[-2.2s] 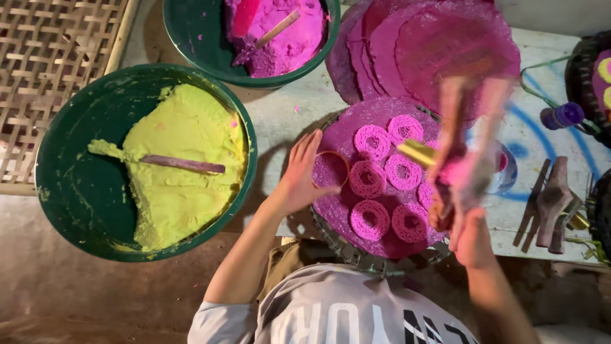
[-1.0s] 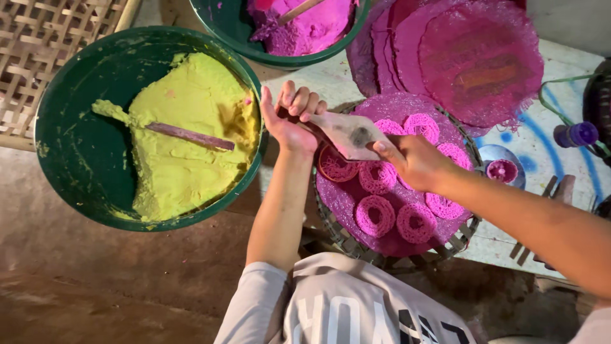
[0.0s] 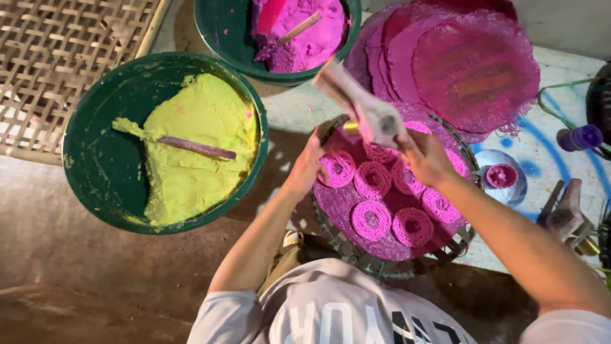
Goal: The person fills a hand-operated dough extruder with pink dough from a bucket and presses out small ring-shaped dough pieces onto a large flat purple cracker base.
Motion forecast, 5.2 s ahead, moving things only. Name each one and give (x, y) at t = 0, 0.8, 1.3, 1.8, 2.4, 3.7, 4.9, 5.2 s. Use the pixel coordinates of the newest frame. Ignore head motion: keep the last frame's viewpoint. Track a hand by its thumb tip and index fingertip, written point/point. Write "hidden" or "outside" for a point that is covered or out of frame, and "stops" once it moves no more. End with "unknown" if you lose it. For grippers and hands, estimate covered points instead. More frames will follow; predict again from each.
wooden dough press with brass barrel (pink dough): (370, 118) (484, 162) (477, 71) (451, 71) stops
wooden dough press with brass barrel (yellow dough): (568, 218) (568, 218) (568, 218) (568, 218) (445, 129) (364, 131) (158, 268) (69, 215)
thin orange ring mold: (335, 168) (334, 161) (279, 207) (281, 190) (269, 188) stops
left hand: (318, 144)/(324, 131) (339, 181)/(310, 131) (293, 226)/(269, 179) (296, 198)/(281, 176) (351, 124)/(354, 92) (320, 145)/(317, 136) (118, 269)/(141, 253) (38, 240)/(61, 220)
right hand: (401, 135)/(398, 153) (507, 205)/(459, 200) (470, 97)/(483, 100) (548, 204)/(609, 205) (479, 186)/(465, 195) (404, 148)/(404, 168) (120, 279)/(157, 267) (137, 188)/(135, 175)

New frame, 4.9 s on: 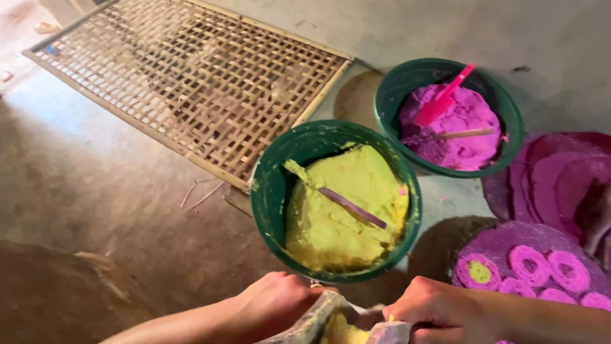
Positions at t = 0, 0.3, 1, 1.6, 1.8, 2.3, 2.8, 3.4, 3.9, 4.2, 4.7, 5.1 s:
wooden dough press with brass barrel (yellow dough): (344, 325) (262, 236) (254, 179) (260, 175) (274, 166) (330, 168) (307, 151) (300, 140) (315, 184) (307, 176) (305, 171) (266, 145)
wooden spatula with yellow dough: (347, 204) (347, 204) (333, 179) (347, 242) (376, 234) (424, 179) (348, 166) (346, 195) (407, 204) (425, 184) (431, 192) (388, 185)
left hand: (310, 311)/(328, 301) (243, 253)/(258, 240) (272, 182)/(249, 160) (274, 177)/(252, 154) (270, 165)/(266, 144) (329, 188)/(327, 143) (304, 154)/(292, 127) (302, 150)/(292, 123) (316, 200)/(317, 169) (310, 188)/(306, 156) (310, 186)/(305, 143) (282, 155)/(274, 132)
right hand: (411, 342)/(412, 336) (396, 249)/(394, 237) (346, 188)/(339, 178) (378, 246)/(342, 234) (405, 238)/(380, 226) (396, 191)/(376, 176) (370, 199)/(358, 171) (358, 209)/(353, 187) (351, 206)/(345, 196) (358, 197)/(351, 189) (359, 192)/(356, 184) (374, 188)/(363, 168)

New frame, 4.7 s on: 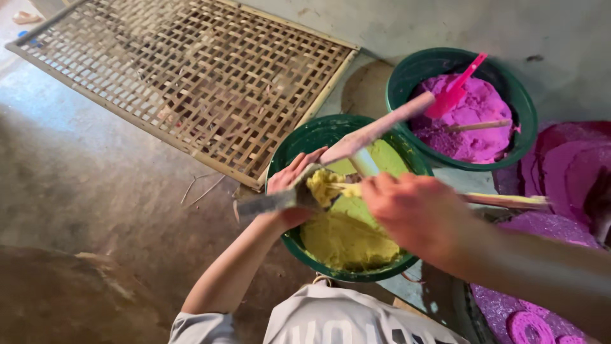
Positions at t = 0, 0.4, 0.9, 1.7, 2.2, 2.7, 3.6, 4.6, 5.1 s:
wooden dough press with brass barrel (yellow dough): (321, 182) (279, 156) (303, 148) (295, 156) (312, 152) outside outside outside outside
wooden spatula with yellow dough: (449, 197) (402, 189) (366, 178) (391, 140) (409, 257) stops
left hand: (328, 199)/(321, 153) (297, 167)/(287, 143) (312, 162)/(301, 135) (297, 191)/(304, 164) (331, 194)/(331, 166) outside outside outside (571, 245)/(596, 254)
right hand: (387, 209)/(382, 199) (402, 203)/(389, 182) (364, 196)/(359, 179) (402, 153)/(389, 131) (384, 202)/(390, 165) outside outside outside outside

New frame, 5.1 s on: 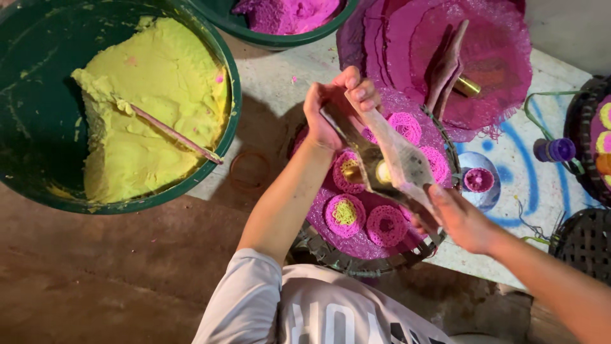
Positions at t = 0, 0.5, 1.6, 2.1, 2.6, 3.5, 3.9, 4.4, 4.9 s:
wooden dough press with brass barrel (yellow dough): (393, 167) (429, 137) (441, 158) (435, 166) (437, 234) (478, 211) (493, 195) (491, 160) (470, 117)
left hand: (316, 82)/(346, 89) (356, 40)/(386, 43) (388, 80)/(401, 87) (391, 80)/(405, 92) (386, 146)/(398, 158) (438, 129)/(450, 144) (463, 105)/(472, 123) (458, 73)/(466, 90) (437, 23)/(444, 40)
right hand: (436, 187)/(416, 213) (477, 157)/(442, 175) (477, 184)/(459, 206) (467, 192)/(453, 209) (473, 259)/(456, 283) (512, 237)/(493, 262) (526, 219)/(498, 242) (523, 182)/(506, 209) (501, 140)/(484, 167)

